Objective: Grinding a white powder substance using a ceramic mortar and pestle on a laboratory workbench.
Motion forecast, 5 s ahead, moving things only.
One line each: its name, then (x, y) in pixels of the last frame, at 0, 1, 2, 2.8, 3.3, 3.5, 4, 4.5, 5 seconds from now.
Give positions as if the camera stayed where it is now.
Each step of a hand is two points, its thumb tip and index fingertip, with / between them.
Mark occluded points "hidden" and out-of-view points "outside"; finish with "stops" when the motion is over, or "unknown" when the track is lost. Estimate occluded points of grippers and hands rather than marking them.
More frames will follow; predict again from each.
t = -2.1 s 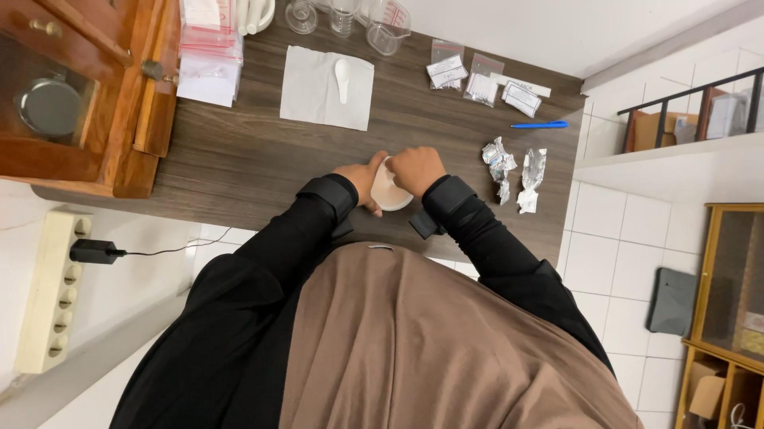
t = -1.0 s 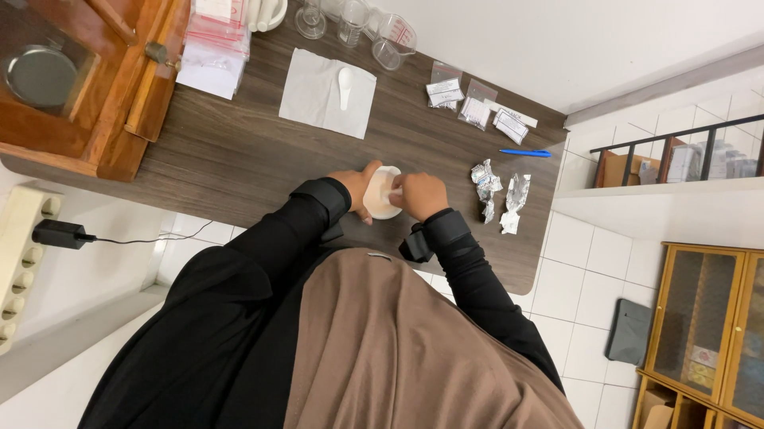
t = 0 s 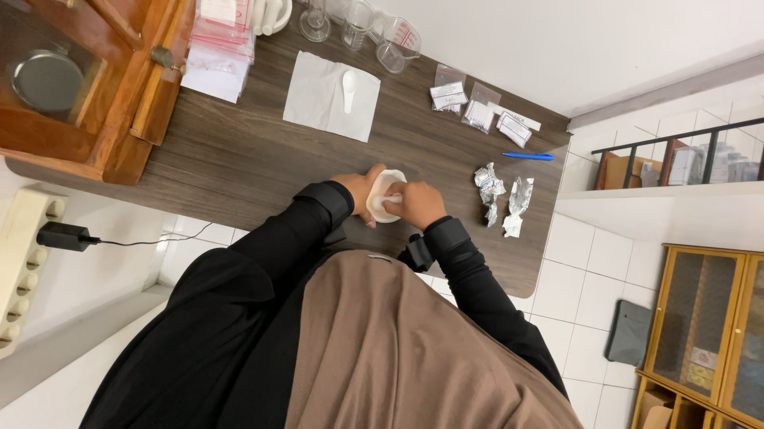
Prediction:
small white pestle: (393, 198) (392, 191) (396, 201) (380, 204) (389, 205) (395, 197) (385, 197) (382, 209) (395, 198)

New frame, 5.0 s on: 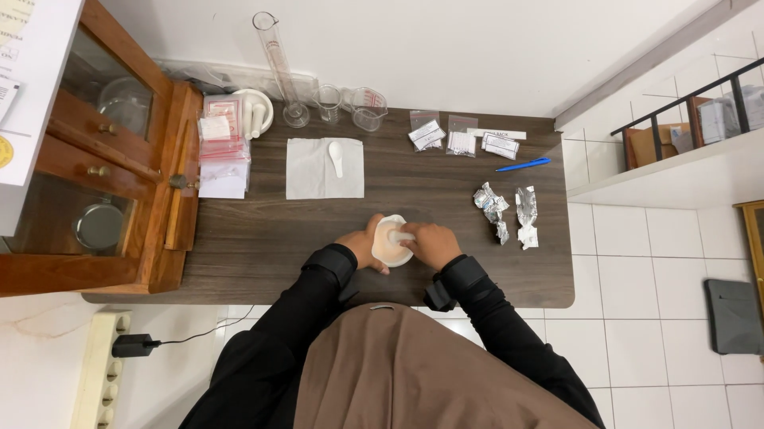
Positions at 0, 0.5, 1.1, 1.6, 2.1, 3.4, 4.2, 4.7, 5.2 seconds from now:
right hand: (404, 242)/(401, 230) (388, 246)/(383, 233) (397, 253)/(400, 246) (391, 241)/(386, 227) (398, 232)/(396, 224) (406, 244)/(404, 237) (404, 233)/(405, 227) (399, 240)/(396, 233) (393, 239)/(388, 228)

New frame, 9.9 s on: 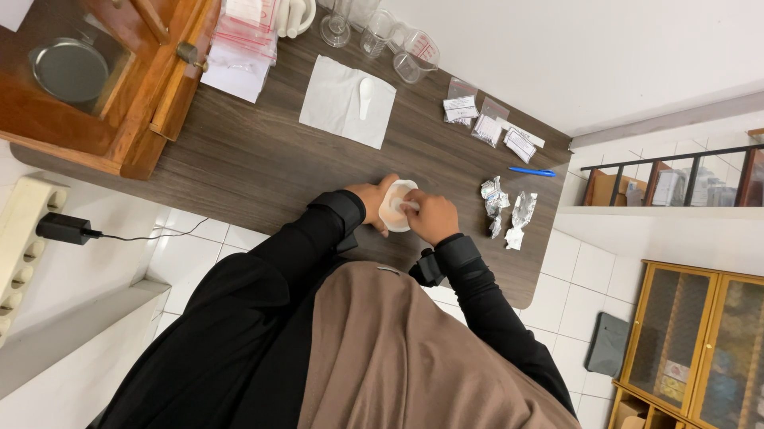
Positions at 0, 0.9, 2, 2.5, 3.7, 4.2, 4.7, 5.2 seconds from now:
small white pestle: (407, 205) (402, 200) (401, 207) (399, 195) (403, 201) (401, 203) (401, 192) (392, 205)
right hand: (407, 209)/(407, 201) (402, 207)/(404, 195) (402, 213)/(402, 205) (396, 202)/(396, 192) (403, 206)/(406, 203) (397, 206)/(393, 201) (404, 197)/(404, 191) (389, 211)/(388, 202)

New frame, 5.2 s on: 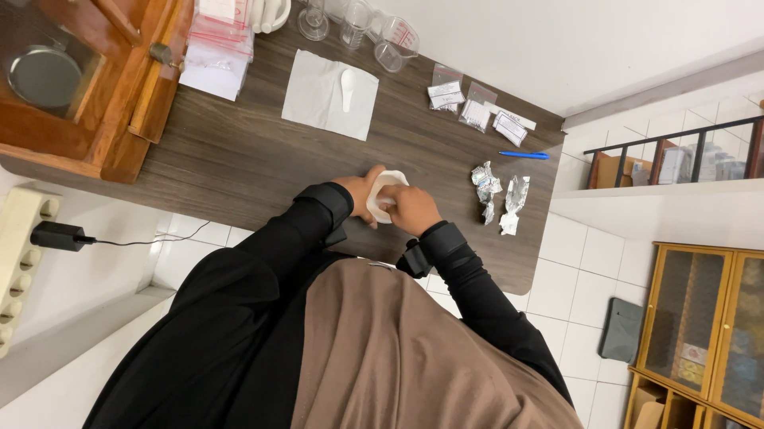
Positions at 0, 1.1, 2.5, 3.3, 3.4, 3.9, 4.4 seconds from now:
right hand: (384, 206)/(382, 198) (385, 205)/(382, 198) (392, 195)/(391, 186) (385, 206)/(382, 197) (387, 208)/(384, 199) (395, 214)/(395, 204) (393, 203)/(396, 192)

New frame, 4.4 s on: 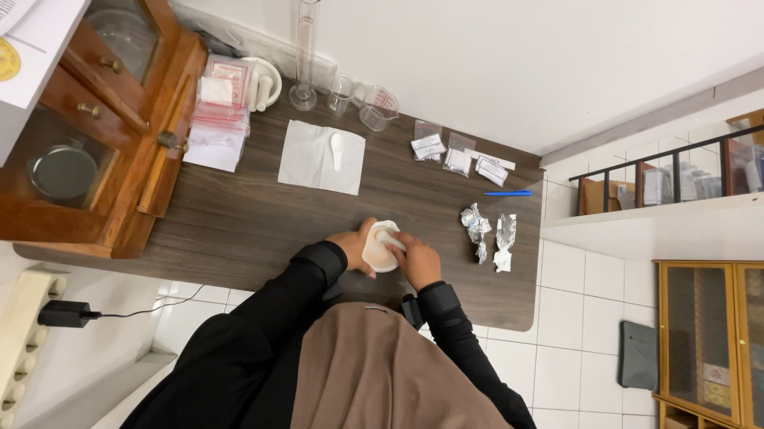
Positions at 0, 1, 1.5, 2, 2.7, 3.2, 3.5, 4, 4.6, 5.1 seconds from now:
small white pestle: (392, 241) (381, 254) (393, 249) (381, 243) (387, 239) (389, 243) (386, 245) (389, 237) (385, 243) (389, 249)
right hand: (390, 247)/(393, 236) (379, 258)/(378, 250) (392, 255)/(394, 247) (376, 247)/(377, 236) (393, 242)/(391, 238) (391, 246)/(393, 242) (381, 250)/(380, 247) (390, 242)/(388, 232) (383, 247)/(380, 238) (389, 252)/(387, 246)

